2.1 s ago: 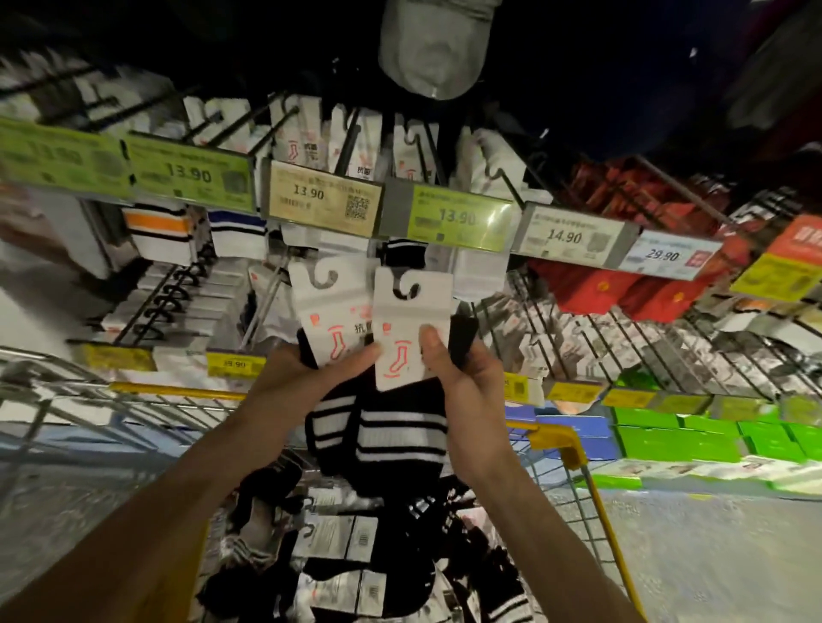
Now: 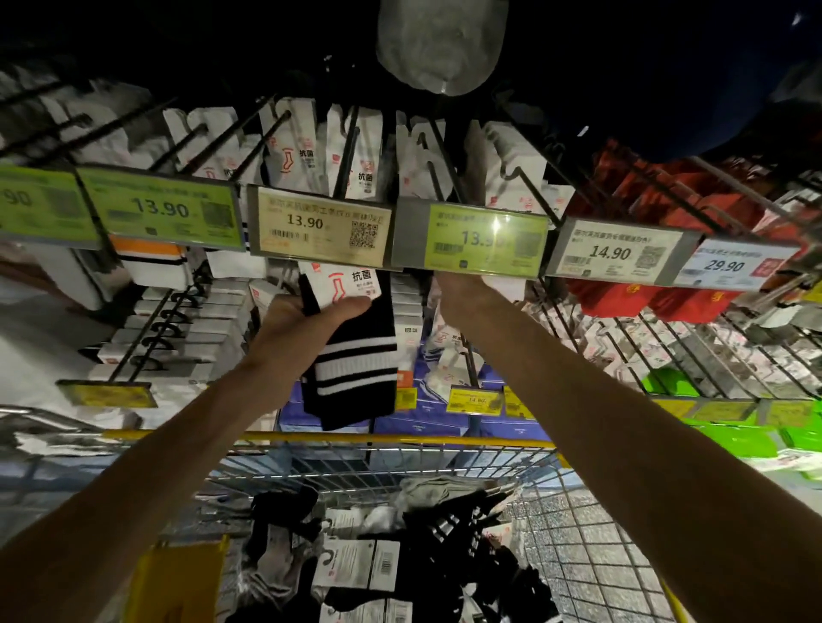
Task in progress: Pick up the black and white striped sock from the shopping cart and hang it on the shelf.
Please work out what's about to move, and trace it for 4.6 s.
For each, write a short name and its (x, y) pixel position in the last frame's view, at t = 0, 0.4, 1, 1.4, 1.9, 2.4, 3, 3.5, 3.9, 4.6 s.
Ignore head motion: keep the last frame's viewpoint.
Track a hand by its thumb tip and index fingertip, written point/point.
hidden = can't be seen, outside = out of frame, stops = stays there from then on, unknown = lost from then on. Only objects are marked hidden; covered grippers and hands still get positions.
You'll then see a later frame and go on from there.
black sock pair with white stripes: (352, 344) (381, 365) (437, 378) (432, 360) (417, 326) (407, 291) hidden hidden hidden hidden
black sock pair with white stripes: hidden hidden (367, 380) (362, 355) (352, 324) (349, 324) (407, 347) (441, 354) (423, 370) (436, 350)
left hand: (366, 303)/(362, 298) (393, 333)/(405, 321) (418, 344)/(418, 357) (418, 320)/(412, 330) (387, 283)/(381, 289) (353, 267)/(351, 272) (409, 316)/(401, 283) (424, 312)/(438, 312) (408, 302)/(436, 320) (440, 269)/(445, 245)

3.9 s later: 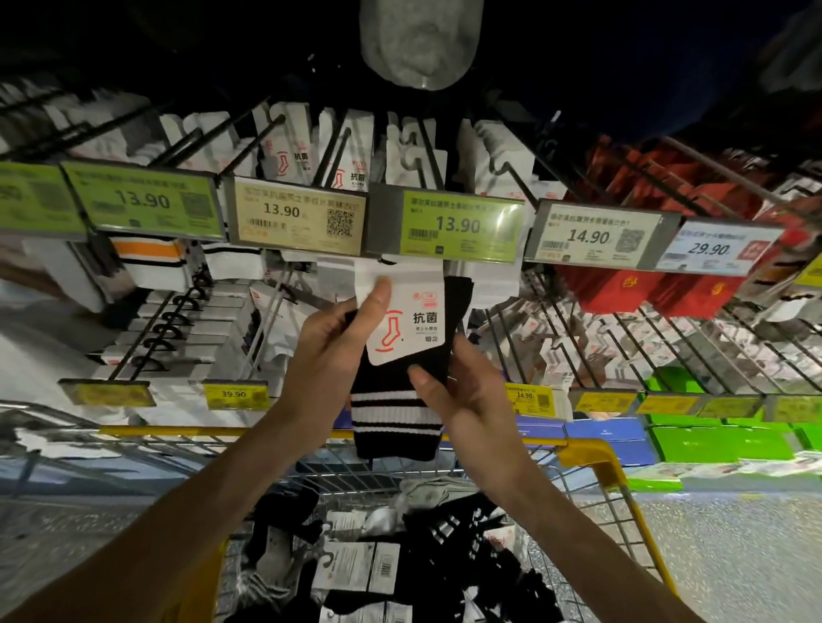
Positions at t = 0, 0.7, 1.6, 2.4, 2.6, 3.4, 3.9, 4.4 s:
black sock pair with white stripes: (406, 360) (419, 339) (410, 321) (406, 271) (406, 271) hidden hidden hidden
black sock pair with white stripes: hidden hidden hidden hidden hidden hidden (505, 578) (453, 596)
left hand: (389, 291)/(418, 310) (421, 259)/(426, 234) (424, 227)/(398, 222) (380, 372)/(394, 361) (407, 471)/(413, 481) (436, 577)/(438, 554) (420, 548)/(425, 558) (438, 565)/(432, 580)
right hand: (411, 370)/(412, 326) (429, 338)/(431, 296) (448, 240)/(444, 236) (430, 424)/(416, 411) (438, 524)/(429, 526) (463, 578)/(454, 524) (520, 578)/(508, 561) (473, 591)/(457, 588)

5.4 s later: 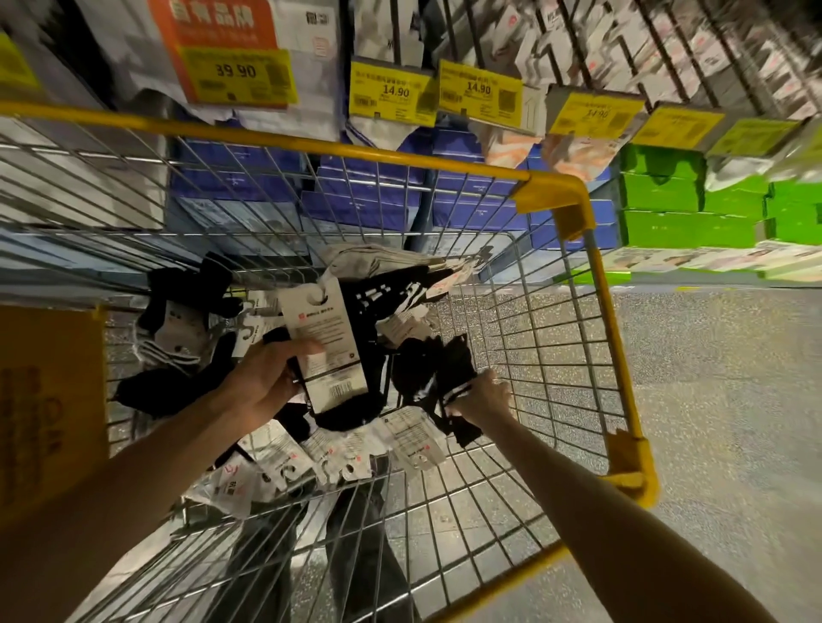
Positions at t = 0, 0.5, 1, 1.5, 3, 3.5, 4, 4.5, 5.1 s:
black sock pair with white stripes: (327, 357) (297, 340) (269, 310) (259, 327) (282, 327) (271, 324) (241, 320) hidden hidden
black sock pair with white stripes: (452, 383) (433, 367) (344, 355) (341, 327) (313, 375) (301, 371) (269, 358) (232, 360) (258, 326)
black sock pair with white stripes: hidden hidden hidden hidden (413, 360) (415, 372) (361, 382) (311, 370) (219, 285)
left hand: (332, 351)/(329, 336) (299, 333)/(298, 318) (271, 321)/(285, 303) (265, 326)/(272, 311) (316, 360)/(308, 334) (305, 359)/(296, 332) (275, 349)/(270, 315) (281, 343)/(294, 310) (227, 253)/(203, 226)
right hand: (450, 408)/(481, 384) (442, 354)/(440, 350) (357, 335)/(355, 318) (339, 356)/(340, 363) (423, 401)/(443, 344) (433, 382)/(447, 368) (356, 373)/(352, 333) (321, 357)/(306, 365) (200, 359)/(260, 252)

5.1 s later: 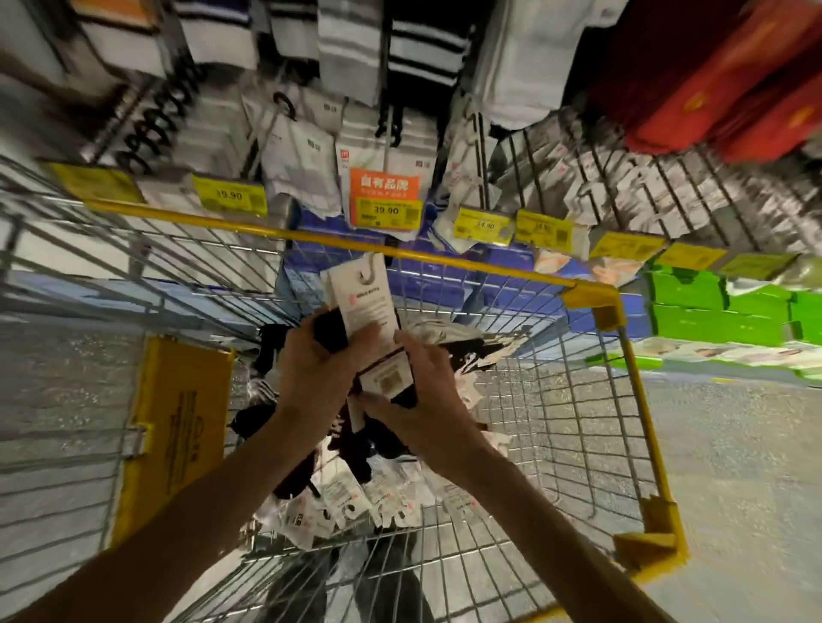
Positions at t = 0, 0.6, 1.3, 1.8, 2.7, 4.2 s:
black sock pair with white stripes: hidden (432, 307) (406, 269) (412, 218) (443, 107) outside
black sock pair with white stripes: (411, 375) (493, 336) (479, 261) (430, 226) (344, 164) (359, 201)
black sock pair with white stripes: (372, 347) hidden hidden hidden outside (295, 38)
left hand: (382, 327)/(370, 309) (463, 233)/(416, 190) (426, 191)/(414, 150) (366, 97)/(398, 151) (368, 91)/(359, 58) (360, 106)/(346, 75)
right hand: (358, 395)/(394, 326) (437, 299)/(435, 256) (474, 165)/(486, 160) (401, 216)/(437, 163) (454, 81)/(451, 60) (365, 161)/(371, 141)

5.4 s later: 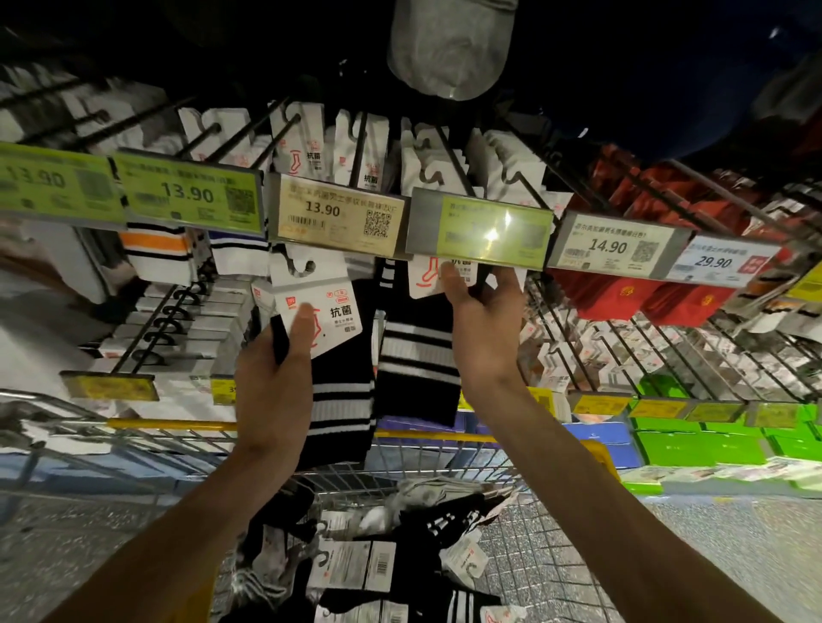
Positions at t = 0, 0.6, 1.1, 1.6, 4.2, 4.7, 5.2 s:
black sock pair with white stripes: (424, 334) (414, 292) hidden hidden hidden hidden hidden
black sock pair with white stripes: (327, 360) (356, 376) (434, 408) (423, 337) hidden (419, 270) (419, 270)
left hand: (307, 308)/(329, 314) (339, 326)/(356, 324) (436, 374)/(434, 324) (430, 293)/(425, 253) unknown
right hand: (446, 266)/(458, 248) (447, 292)/(442, 298) (451, 378)/(440, 350) (445, 287)/(440, 281) unknown

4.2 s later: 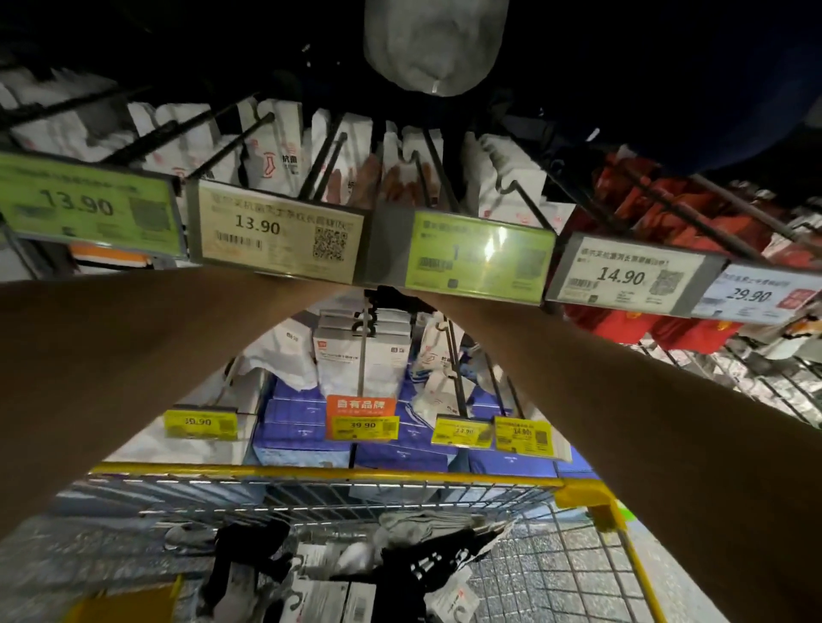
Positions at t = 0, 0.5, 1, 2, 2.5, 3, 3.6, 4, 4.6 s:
black sock pair with white stripes: hidden hidden hidden (432, 562) (432, 562) (432, 562) (449, 578) (456, 588) (446, 619)

